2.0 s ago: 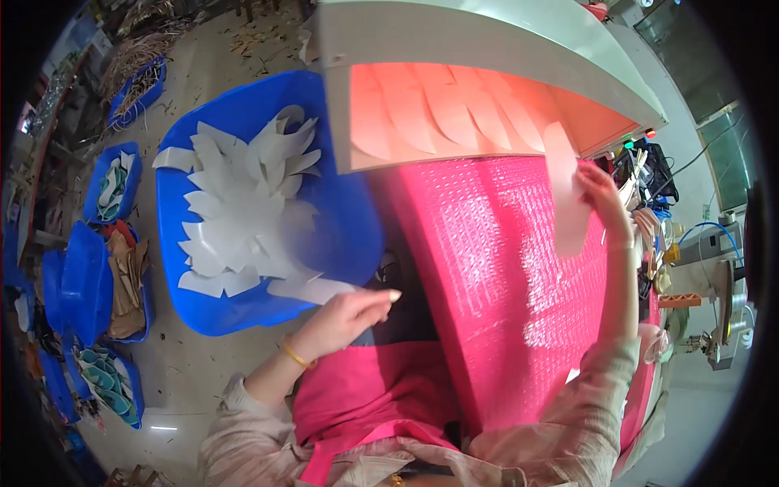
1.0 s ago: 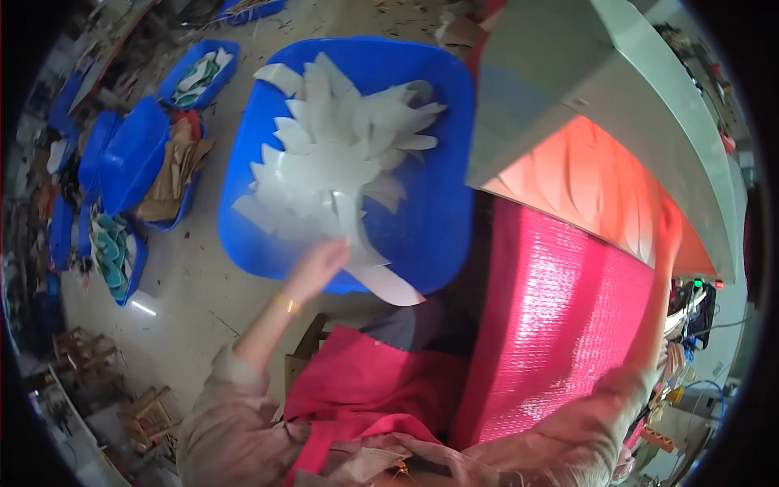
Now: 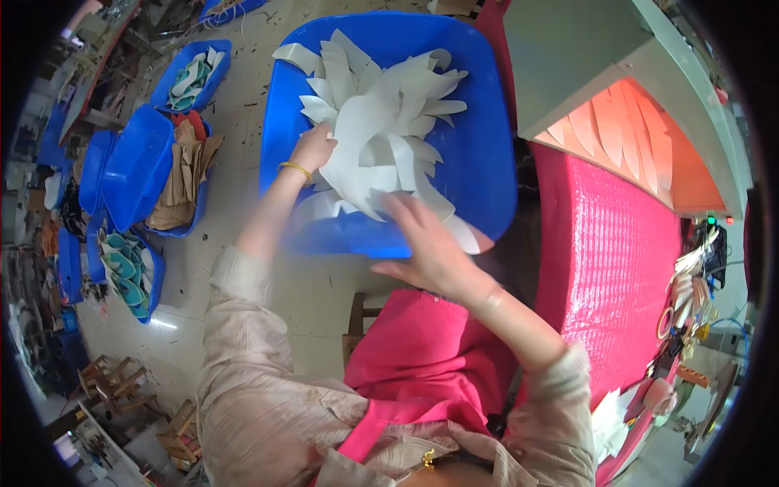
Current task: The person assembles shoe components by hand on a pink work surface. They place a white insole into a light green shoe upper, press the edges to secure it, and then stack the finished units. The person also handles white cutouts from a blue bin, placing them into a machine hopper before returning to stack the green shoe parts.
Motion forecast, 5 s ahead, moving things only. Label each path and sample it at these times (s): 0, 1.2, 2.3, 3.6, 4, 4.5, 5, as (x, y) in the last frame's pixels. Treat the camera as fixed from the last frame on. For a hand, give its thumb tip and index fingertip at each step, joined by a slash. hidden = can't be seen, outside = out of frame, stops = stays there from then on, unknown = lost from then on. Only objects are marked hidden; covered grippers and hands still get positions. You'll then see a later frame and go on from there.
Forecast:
white curved cutout: (355, 140) (535, 256) (661, 158) (662, 171) stops
clump of glossy white backing papers: (611, 424) (611, 424) (611, 424) (611, 424) (611, 424) (611, 424) (596, 485)
left hand: (334, 145)/(327, 137) (397, 226)/(402, 151) (646, 165)/(645, 147) (650, 157)/(646, 151) (646, 173)/(646, 168) (595, 370)/(592, 366) (569, 435)/(577, 401)
right hand: (393, 246)/(391, 202) (598, 254)/(580, 235) (668, 161)/(670, 151) (670, 198)/(669, 192) (652, 376)/(657, 370) (573, 464)/(571, 464) outside

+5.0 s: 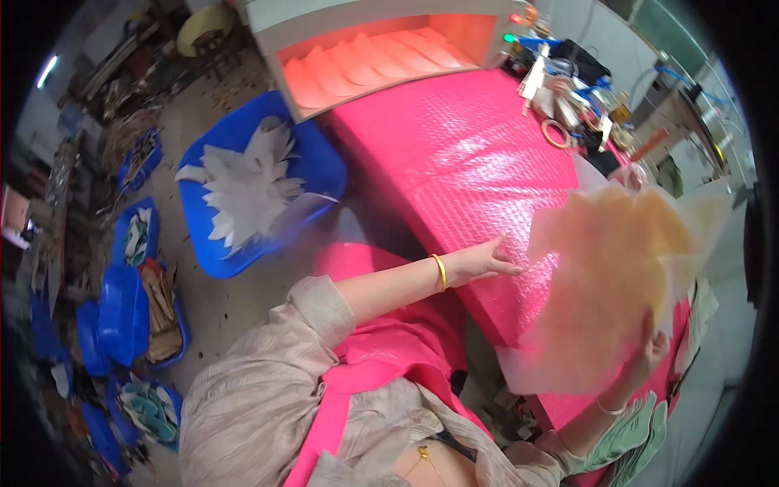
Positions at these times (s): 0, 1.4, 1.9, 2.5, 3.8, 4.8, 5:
clump of glossy white backing papers: (611, 280) (204, 178) hidden hidden (651, 298) hidden hidden
thick stack of green shoe uppers: (618, 436) (618, 436) (618, 436) (618, 436) (626, 448) (623, 361) (605, 349)
left hand: (516, 266)/(507, 242) (182, 198)/(189, 198) (418, 235)/(441, 236) (425, 249)/(451, 244) (633, 435)/(620, 418) (600, 359)/(600, 328) (595, 325)/(581, 318)
right hand: (647, 311)/(640, 324) (419, 250)/(420, 235) (516, 306)/(534, 289) (526, 308)/(544, 299) (590, 486)/(593, 478) (610, 380)/(610, 378) (630, 428)/(627, 428)

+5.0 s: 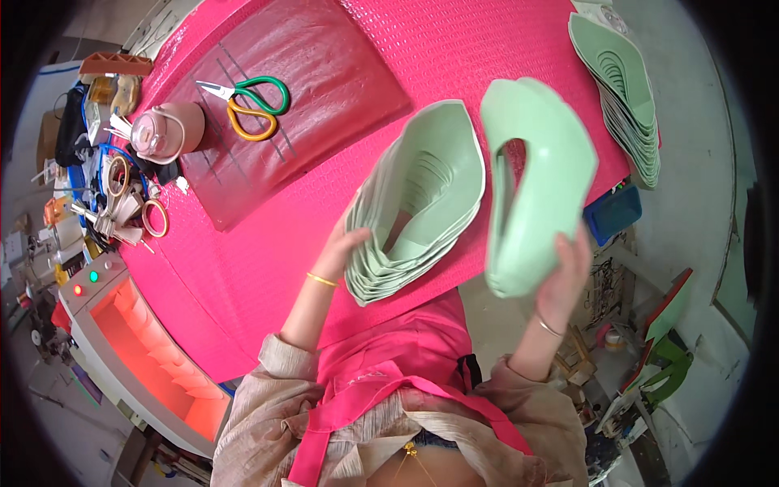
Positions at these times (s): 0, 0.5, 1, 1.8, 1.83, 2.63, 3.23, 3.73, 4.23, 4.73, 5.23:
thick stack of green shoe uppers: (414, 201) (399, 198) (416, 204) (382, 215) (382, 215) (370, 225) (331, 255) (330, 244) (322, 243) stops
small stack of green shoe uppers: (536, 183) (584, 218) (528, 183) (528, 183) (528, 183) (528, 183) (528, 183) (528, 183) (528, 183) (522, 187) (514, 184)
bunch of a few green shoe uppers: hidden hidden hidden (570, 243) (560, 237) (517, 206) (343, 205) hidden hidden hidden hidden
left hand: (368, 231)/(364, 198) (341, 225)/(352, 208) (373, 243)/(362, 204) (332, 236)/(364, 222) (334, 237)/(364, 222) (323, 254)/(330, 224) (297, 293)/(294, 262) (302, 287)/(278, 256) (287, 241)/(273, 221) (386, 232)/(384, 193) (492, 164)/(480, 148)
right hand: (558, 235)/(563, 207) (600, 261)/(603, 240) (470, 224)/(510, 189) (551, 286)/(539, 229) (536, 280)/(526, 225) (480, 243)/(468, 230) (302, 266)/(327, 228) (361, 205)/(380, 171) (450, 205)/(465, 177) (526, 166)/(539, 137) (523, 146)/(521, 116)

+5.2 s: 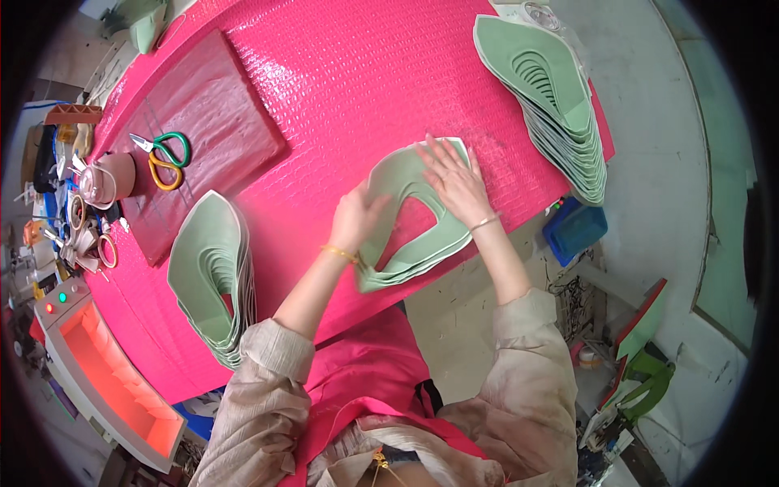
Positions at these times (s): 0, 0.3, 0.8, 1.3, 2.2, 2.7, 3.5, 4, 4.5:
small stack of green shoe uppers: (414, 217) (418, 213) (421, 189) (421, 192) (401, 197) (407, 201) (405, 210) (353, 207) (344, 199)
left hand: (387, 197)/(379, 181) (387, 207)/(382, 199) (377, 212)/(384, 200) (402, 235)/(380, 203) (374, 236)/(369, 211) (374, 233)/(369, 209) (361, 232)/(363, 211) (320, 233)/(312, 212) (323, 230)/(317, 200)
right hand: (425, 174)/(422, 141) (445, 155)/(443, 124) (406, 284)/(402, 248) (411, 257)/(408, 223) (412, 228)/(405, 209) (427, 224)/(431, 194) (452, 214)/(456, 185) (519, 105)/(523, 82) (587, 65)/(584, 64)

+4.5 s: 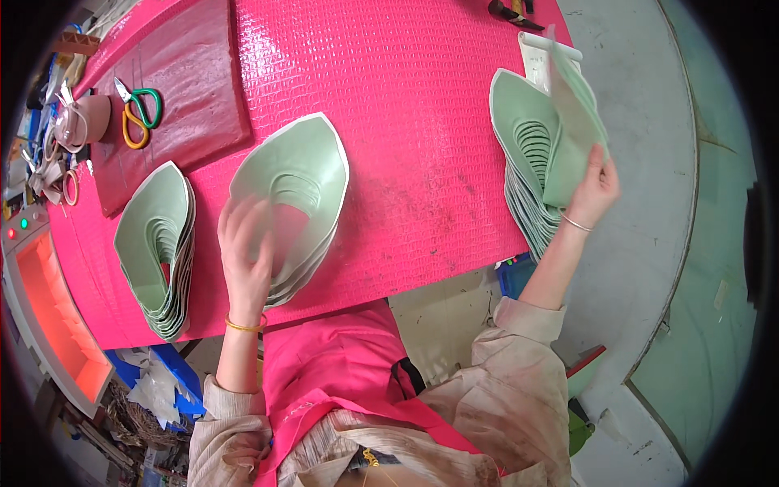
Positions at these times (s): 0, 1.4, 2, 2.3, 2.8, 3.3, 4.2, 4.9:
thick stack of green shoe uppers: (157, 250) (157, 250) (157, 250) (157, 250) (165, 244) (176, 249) (104, 248) (138, 257)
small stack of green shoe uppers: (290, 209) (288, 204) (288, 204) (288, 204) (291, 218) (262, 213) stops
thick stack of green shoe uppers: (542, 158) (518, 146) (518, 144) (524, 153) stops
single green shoe upper: hidden hidden hidden hidden hidden hidden (188, 268) (286, 205)
left hand: (263, 234)/(263, 204) (482, 118)/(481, 103) (482, 115)/(483, 100) (477, 136)/(476, 115) (134, 253)/(131, 235) (138, 224)/(133, 207) (117, 291)/(112, 272) (115, 234)/(123, 224)
right hand: (593, 144)/(590, 140) (493, 94)/(519, 68) (505, 97)/(518, 60) (530, 92)/(529, 70) (341, 205)/(363, 160) (214, 218)/(215, 190) (215, 250)/(218, 240) (296, 152)/(303, 155)

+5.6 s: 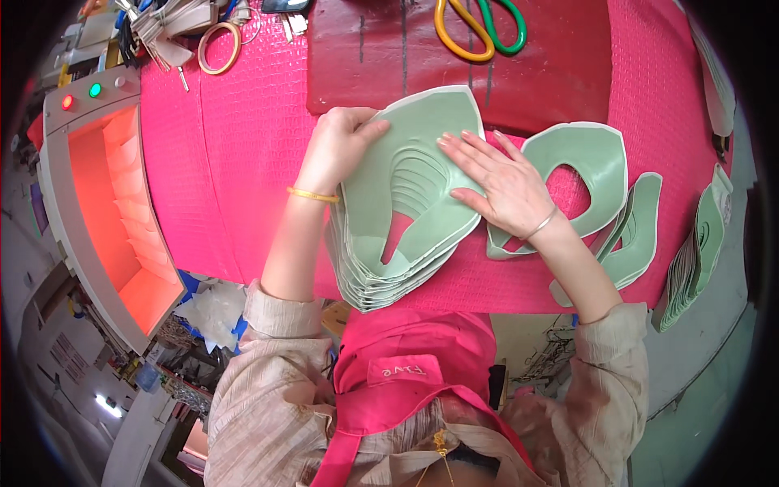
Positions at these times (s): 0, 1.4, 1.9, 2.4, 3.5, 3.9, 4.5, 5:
thick stack of green shoe uppers: (404, 201) (410, 206) (377, 299) (377, 299) (415, 207) (396, 308) stops
single green shoe upper: (408, 180) (411, 185) (422, 206) (439, 221) (572, 182) (609, 224) stops
single green shoe upper: hidden hidden hidden hidden (421, 183) (438, 211) (546, 326) (475, 292)
left hand: (384, 125)/(381, 121) (392, 123)/(389, 110) (374, 165)/(379, 150) (408, 136)/(413, 142) (389, 134)/(383, 115) (378, 173)/(374, 162) (441, 374)/(470, 313) (463, 261)/(479, 241)
right hand: (457, 192)/(446, 140) (507, 155)/(519, 115) (464, 166)/(462, 148) (560, 162)/(490, 157) (625, 176)/(621, 163) (533, 216)/(581, 131) (616, 260)/(592, 255) (517, 223)/(539, 172)

